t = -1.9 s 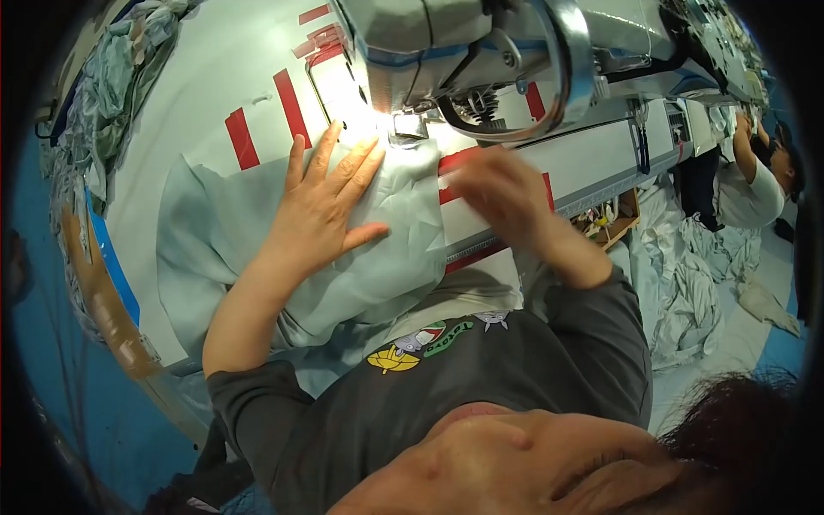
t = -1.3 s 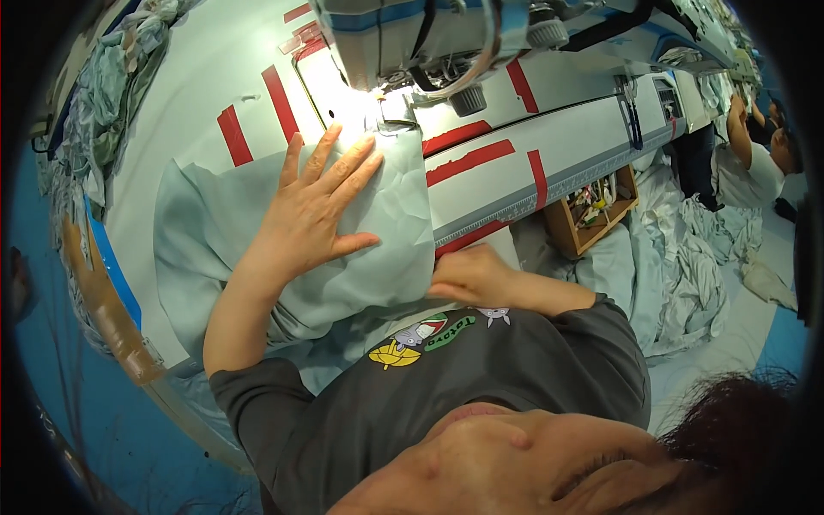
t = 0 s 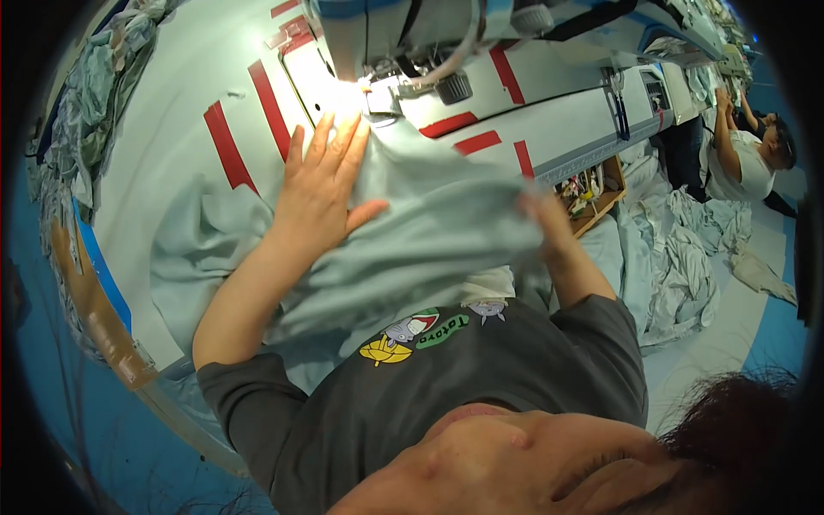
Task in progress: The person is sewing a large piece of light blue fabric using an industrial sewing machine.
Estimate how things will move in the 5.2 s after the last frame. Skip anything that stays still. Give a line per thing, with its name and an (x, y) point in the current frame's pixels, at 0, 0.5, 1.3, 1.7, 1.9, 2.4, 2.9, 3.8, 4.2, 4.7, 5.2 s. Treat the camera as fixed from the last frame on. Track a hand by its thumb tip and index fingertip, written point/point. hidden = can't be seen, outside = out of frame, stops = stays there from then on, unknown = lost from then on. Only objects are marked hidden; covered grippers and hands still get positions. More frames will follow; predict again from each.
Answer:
large light blue fabric: (373, 245) (357, 248) (350, 249) (346, 248) (338, 241) (338, 235) (337, 226) (333, 223) (336, 223) (335, 223) (329, 237)
left hand: (381, 206)/(368, 132) (369, 200)/(380, 124) (374, 207)/(380, 132) (359, 166)/(366, 126) (358, 133)/(384, 101) (377, 139)/(397, 124) (379, 138)/(379, 138) (372, 134)/(365, 131) (372, 133)/(365, 132) (365, 131)/(353, 133) (290, 317)/(235, 266)
right hand: (498, 206)/(482, 197) (464, 264)/(465, 247) (453, 250)/(465, 239) (442, 232)/(446, 226) (444, 230)/(438, 223) (446, 118)/(446, 103) (429, 95)/(420, 77) (410, 82)/(401, 70) (415, 86)/(408, 76) (420, 90)/(413, 84) (465, 262)/(480, 205)

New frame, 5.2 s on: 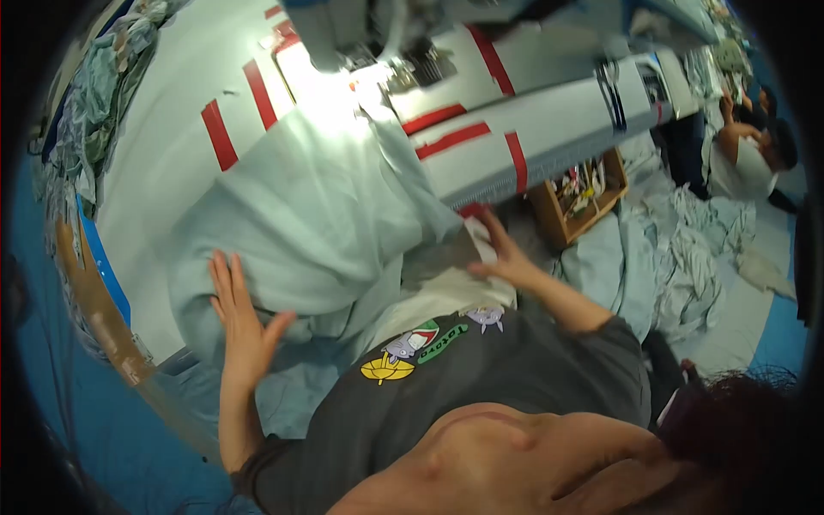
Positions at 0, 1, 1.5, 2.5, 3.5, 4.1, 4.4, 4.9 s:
large light blue fabric: (322, 232) (223, 276) (266, 395) (389, 248) (473, 209) (359, 275) (360, 256) (377, 266)
left hand: (283, 311)/(229, 259) (167, 301)/(159, 278) (321, 363)/(307, 355) (304, 289)/(270, 279) (423, 127)/(417, 98) (267, 203)/(242, 169) (437, 288)/(423, 285) (338, 248)/(290, 209)
right hand: (460, 258)/(476, 201) (323, 388)/(311, 355) (78, 290)/(75, 288) (565, 331)/(559, 312) (353, 283)/(362, 277) (434, 326)/(442, 318) (442, 333)/(456, 321) (453, 280)/(459, 273)

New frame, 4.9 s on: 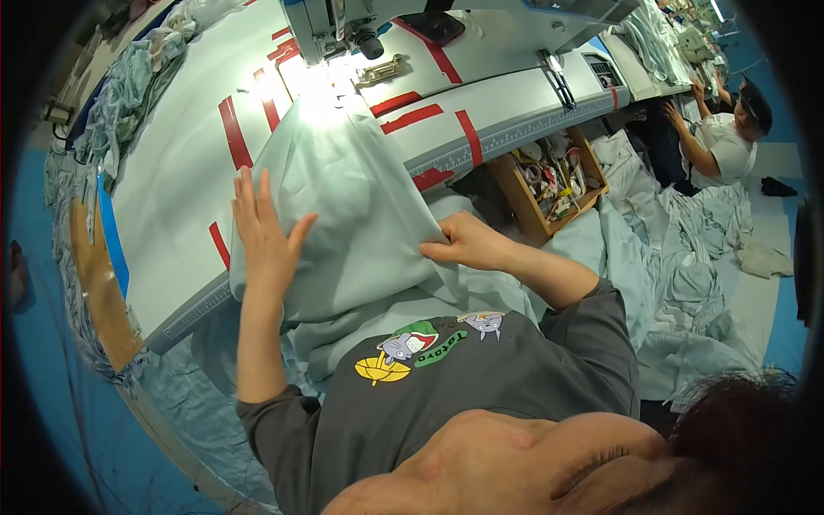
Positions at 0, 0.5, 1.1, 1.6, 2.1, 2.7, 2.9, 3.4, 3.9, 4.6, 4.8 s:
large light blue fabric: (348, 232) (327, 195) (300, 181) (313, 187) (308, 202) (309, 213) (281, 201) (373, 239) stops
metal magnetic seam guide: (345, 93) (345, 93) (345, 93) (345, 93) (345, 93) (446, 77) (463, 94) stops
left hand: (313, 211)/(276, 174) (280, 139)/(246, 103) (261, 93)/(233, 69) unknown
right hand: (422, 251)/(431, 251) (425, 240)/(438, 242) (423, 245)/(433, 243) (416, 249)/(422, 241) (434, 275)/(451, 271) (415, 78)/(417, 73) (359, 197)/(340, 176) (544, 202)/(543, 200) (534, 203)/(535, 198) (563, 200)/(568, 192) (541, 196)/(541, 192)

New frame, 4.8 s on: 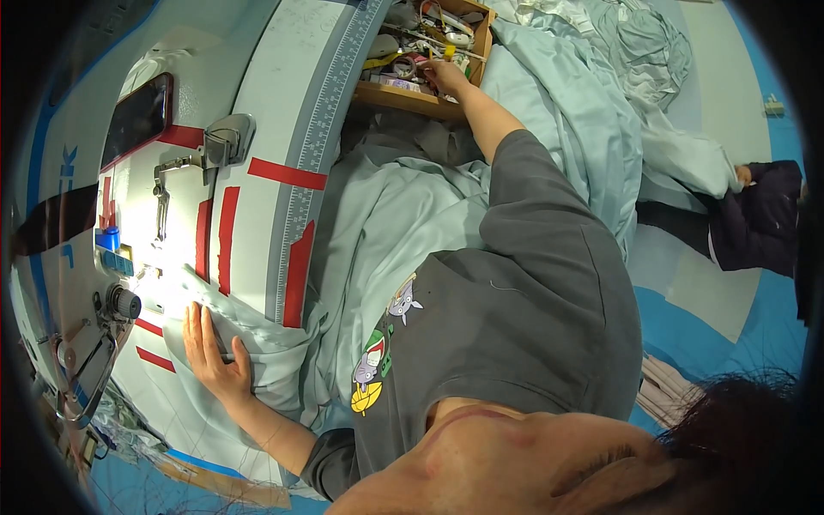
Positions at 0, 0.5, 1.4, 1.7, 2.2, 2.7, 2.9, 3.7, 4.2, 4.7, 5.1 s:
large light blue fabric: (309, 328) (311, 326) hidden hidden (313, 321) (316, 325) (317, 326) (312, 329) (276, 356) (273, 361) (276, 369)
blue-handled thread snips: outside outside outside outside outside outside outside outside outside (260, 123) (228, 268)
right hand: (428, 71)/(425, 65) (423, 56)/(413, 49) (420, 66)/(423, 62) (419, 55)/(410, 45) (416, 49)/(405, 42) (429, 53)/(424, 51) (440, 55)/(436, 51) (408, 51)/(410, 53) outside (250, 127)/(234, 129) (245, 263)/(210, 274)

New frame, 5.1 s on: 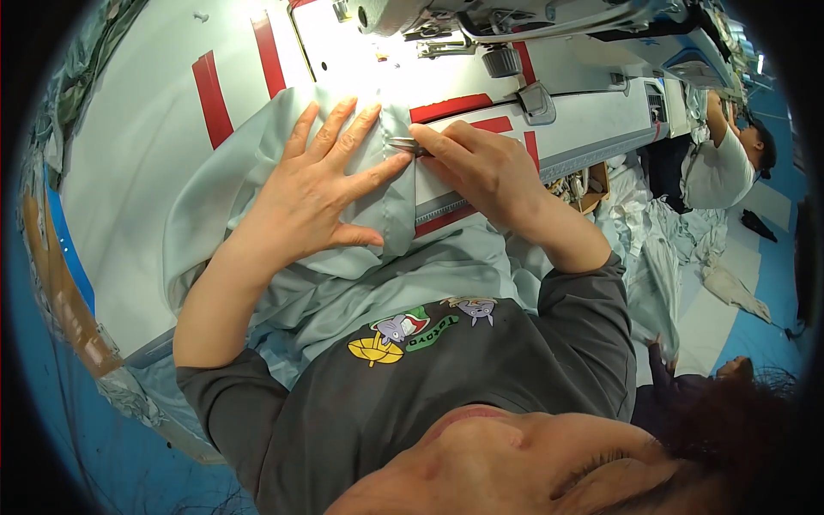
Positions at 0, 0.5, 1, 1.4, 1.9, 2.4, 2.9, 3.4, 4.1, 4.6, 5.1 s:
large light blue fabric: (341, 264) (340, 264) (339, 264) (336, 255) (332, 243) (329, 276) (331, 280) (334, 284) (392, 255) stops
blue-handled thread snips: (415, 145) (411, 146) (409, 147) (406, 146) (440, 131) (403, 174) (403, 177) (398, 178) (599, 160) (566, 163) hidden
right hand: (436, 163)/(419, 132) (434, 165)/(413, 130) (432, 165)/(411, 132) (428, 162)/(409, 132) (431, 146)/(417, 103) (421, 185)/(411, 163) (426, 190)/(413, 168) (422, 188)/(406, 166) (596, 162)/(605, 153) (568, 169)/(577, 162) (548, 155)/(549, 152)

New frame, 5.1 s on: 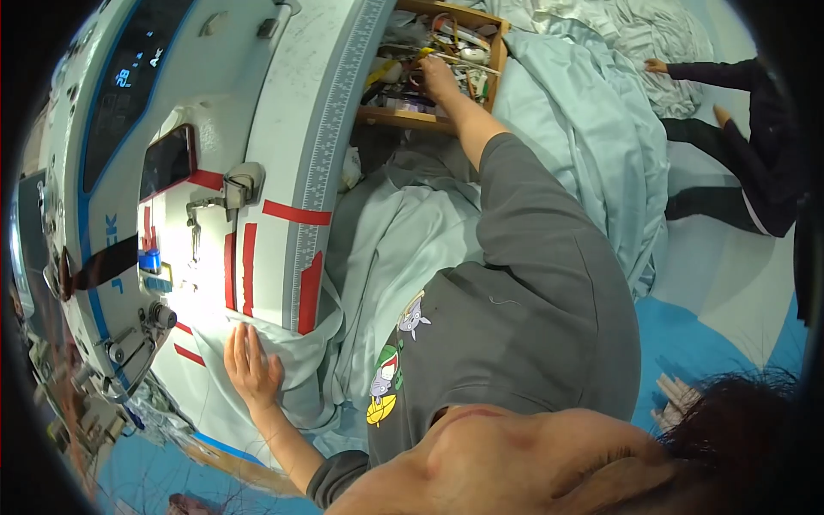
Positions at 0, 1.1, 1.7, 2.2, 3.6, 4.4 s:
large light blue fabric: (328, 335) (297, 379) (279, 385) (280, 388) (282, 380) (282, 388)
thin metal awl: hidden (251, 321) (237, 329) (239, 332) (276, 389) (296, 376)
left hand: (269, 349)/(247, 325) (229, 343)/(231, 333) (219, 350)/(233, 346) (222, 350)/(234, 346) (226, 347)/(234, 342) (198, 357)/(201, 348)
right hand: (417, 73)/(417, 69) (276, 313)/(248, 315) (267, 309)/(232, 330) (267, 312)/(233, 330) (271, 374)/(273, 383) (299, 359)/(286, 363)

